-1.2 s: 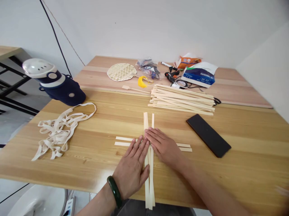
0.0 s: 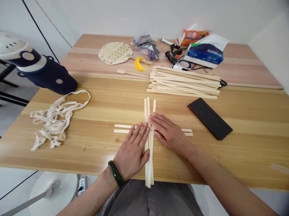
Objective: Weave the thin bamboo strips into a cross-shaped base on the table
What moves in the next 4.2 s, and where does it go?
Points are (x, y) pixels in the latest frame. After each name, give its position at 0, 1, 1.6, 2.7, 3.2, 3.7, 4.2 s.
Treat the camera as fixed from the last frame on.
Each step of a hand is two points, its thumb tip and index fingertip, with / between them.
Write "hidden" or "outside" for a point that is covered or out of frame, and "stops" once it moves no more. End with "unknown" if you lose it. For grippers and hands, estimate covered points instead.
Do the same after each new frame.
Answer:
right hand: (156, 131)/(147, 121) (163, 156)/(151, 152) (149, 135)/(144, 120) (152, 133)/(145, 120) (151, 136)/(145, 118) (167, 116)/(162, 103) (183, 83)/(180, 84)

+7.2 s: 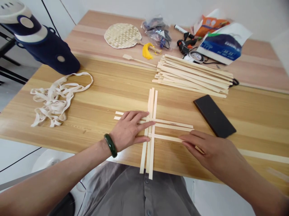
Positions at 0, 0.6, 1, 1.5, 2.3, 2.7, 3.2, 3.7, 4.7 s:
thin bamboo strip: (212, 146) (208, 143) (191, 144) (173, 135) (156, 132) (149, 127) (149, 125) stops
left hand: (151, 141)/(155, 123) (150, 146)/(155, 123) (151, 148)/(155, 123) (151, 147)/(155, 123) (151, 146)/(155, 122) (150, 145)/(156, 122) (150, 146)/(156, 122) (150, 146)/(156, 121) (150, 144)/(152, 114)
right hand: (187, 139)/(182, 139) (183, 136)/(178, 139) (174, 138)/(169, 135) (179, 137)/(177, 131) (173, 131)/(170, 134) (166, 128)/(165, 132) (166, 126)/(163, 129) (160, 129)/(158, 119) (160, 128)/(155, 117)

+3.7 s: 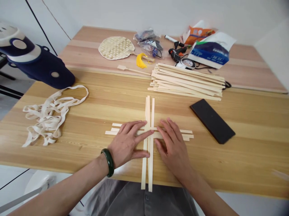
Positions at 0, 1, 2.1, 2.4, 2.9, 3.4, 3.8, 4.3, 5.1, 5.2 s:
left hand: (150, 157)/(154, 131) (150, 155)/(150, 123) (150, 156)/(147, 130) (151, 156)/(147, 127) (151, 157)/(150, 128) stops
right hand: (159, 139)/(156, 128) (159, 137)/(153, 126) (149, 144)/(147, 128) (149, 144)/(147, 128) (152, 144)/(149, 127) (168, 141)/(161, 134) (168, 142)/(162, 136) (169, 143)/(162, 137) (160, 139)/(154, 126) (157, 133)/(150, 117)

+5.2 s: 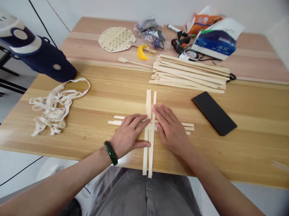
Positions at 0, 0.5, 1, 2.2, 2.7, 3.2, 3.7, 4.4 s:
left hand: (152, 146)/(151, 120) (151, 146)/(149, 116) (144, 152)/(145, 133) (134, 146)/(142, 134) (151, 150)/(150, 120) (150, 153)/(153, 124) (150, 153)/(156, 128) unknown
right hand: (158, 124)/(152, 109) (141, 132)/(141, 110) (139, 136)/(141, 109) (140, 135)/(141, 109) (139, 138)/(142, 109) (140, 139)/(148, 103) (152, 137)/(148, 123) (160, 158)/(152, 149)

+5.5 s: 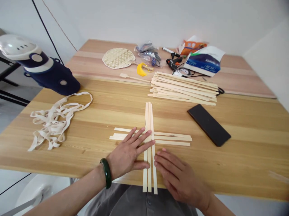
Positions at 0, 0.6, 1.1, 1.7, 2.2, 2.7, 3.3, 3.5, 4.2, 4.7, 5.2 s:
left hand: (149, 167)/(156, 141) (150, 168)/(156, 142) (150, 169)/(156, 142) (150, 168)/(155, 141) (150, 169)/(155, 141) (149, 168)/(156, 141) (150, 167)/(156, 141) (150, 167)/(156, 141) (149, 166)/(156, 142) (148, 158)/(151, 137) (140, 142)/(147, 137)
right hand: (164, 175)/(153, 165) (162, 177)/(150, 168) (163, 179)/(150, 168) (151, 136)/(143, 124) (153, 135)/(145, 125) (159, 136)/(158, 129) (158, 140)/(154, 132) (158, 139)/(154, 133) (158, 141)/(155, 133) (158, 141)/(152, 137) (158, 140)/(153, 137)

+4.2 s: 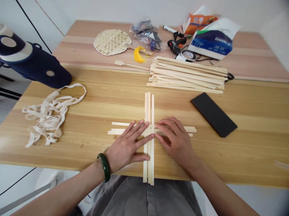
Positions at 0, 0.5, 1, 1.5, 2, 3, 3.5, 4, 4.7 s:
left hand: (149, 158)/(156, 134) (147, 151)/(150, 130) (139, 135)/(146, 129) (143, 138)/(150, 129) (148, 138)/(148, 130) (149, 137)/(154, 126) stops
right hand: (158, 134)/(154, 125) (158, 133)/(152, 129) (158, 133)/(153, 130) (157, 133)/(152, 129) (158, 133)/(152, 129) (198, 75)/(193, 75) (192, 73)/(190, 78) (185, 78)/(182, 77) (191, 68)/(191, 67)

